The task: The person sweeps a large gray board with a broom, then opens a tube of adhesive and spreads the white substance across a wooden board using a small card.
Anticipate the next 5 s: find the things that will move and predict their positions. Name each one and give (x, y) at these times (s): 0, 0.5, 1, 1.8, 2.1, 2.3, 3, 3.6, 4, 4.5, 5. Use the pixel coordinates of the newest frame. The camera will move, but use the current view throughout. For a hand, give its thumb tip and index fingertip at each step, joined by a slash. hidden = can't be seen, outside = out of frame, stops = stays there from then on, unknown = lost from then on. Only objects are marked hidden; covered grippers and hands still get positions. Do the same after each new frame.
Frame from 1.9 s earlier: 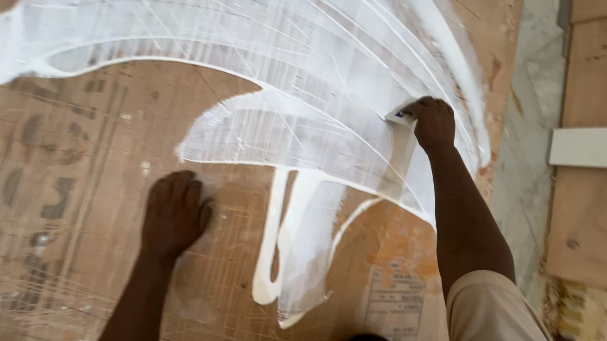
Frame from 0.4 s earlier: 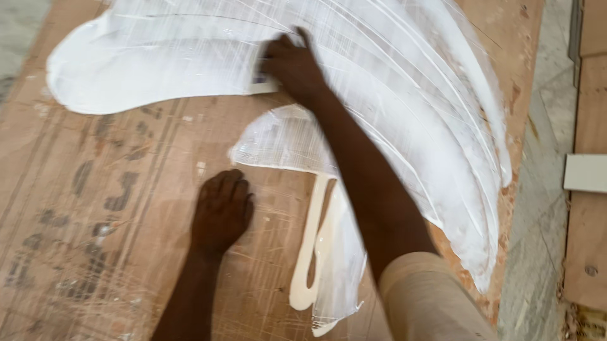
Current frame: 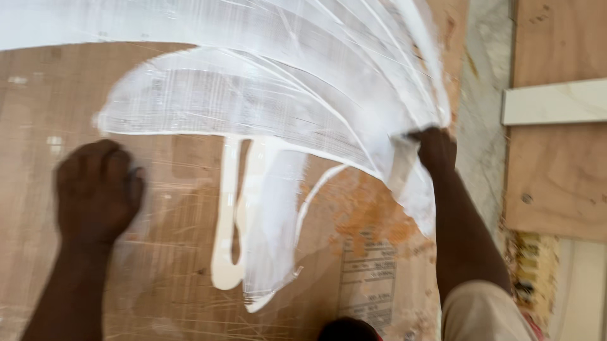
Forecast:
small white spreader card: (406, 141) (397, 142) outside (414, 189) (415, 194) (363, 131) outside (410, 206) (228, 93) (149, 150) (412, 228)
left hand: (135, 169)/(123, 163) (139, 174)/(127, 161) (144, 169)/(133, 162) (132, 165)/(119, 167) (130, 172)/(120, 172) (142, 170)/(128, 156) (104, 215)/(102, 190) (98, 211)/(95, 190) (107, 215)/(98, 193) (98, 218)/(86, 216) (142, 265)/(106, 239)
right hand: (424, 139)/(411, 135) (394, 135)/(395, 143) outside (429, 194)/(418, 185) (413, 188)/(415, 194) (362, 124)/(364, 135) outside (406, 214)/(410, 214) (217, 100)/(225, 104) (160, 141)/(151, 139) (426, 237)/(417, 226)

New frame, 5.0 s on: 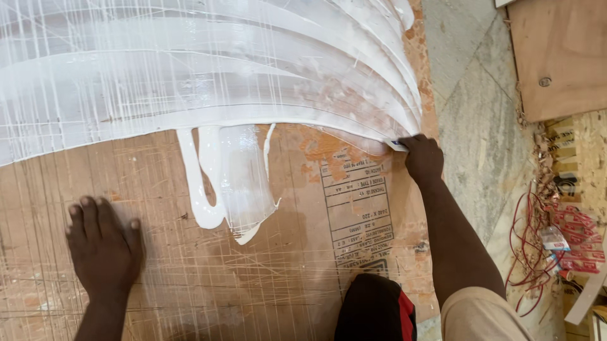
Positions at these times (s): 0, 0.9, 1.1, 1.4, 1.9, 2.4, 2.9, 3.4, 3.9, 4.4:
small white spreader card: (396, 144) outside (48, 181) (298, 136) (365, 125) outside (373, 158) (276, 122) (39, 214) (383, 179)
left hand: (134, 220)/(99, 205) (171, 251)/(144, 232) (174, 250)/(145, 230) (175, 248)/(141, 228) (174, 250)/(138, 229) (177, 249)/(145, 229) (174, 249)/(141, 227) (174, 248)/(140, 227) (178, 249)/(147, 230) (187, 259)/(151, 232)
right hand: (411, 148)/(401, 140) outside/(2, 161) (52, 168)/(52, 170) (313, 128)/(300, 131) (357, 128)/(362, 138) outside/(3, 208) (381, 154)/(372, 151) (269, 132)/(282, 136) (50, 205)/(46, 199) (397, 186)/(386, 177)

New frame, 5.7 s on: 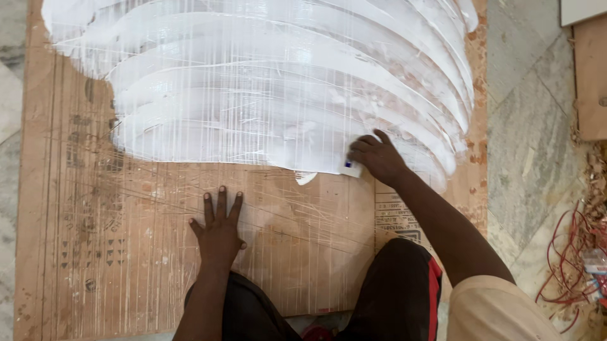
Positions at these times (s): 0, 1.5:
small white spreader card: (351, 165) (140, 105)
left hand: (244, 244)/(239, 193) (194, 224)/(184, 200)
right hand: (365, 159)/(351, 158) (158, 112)/(146, 100)

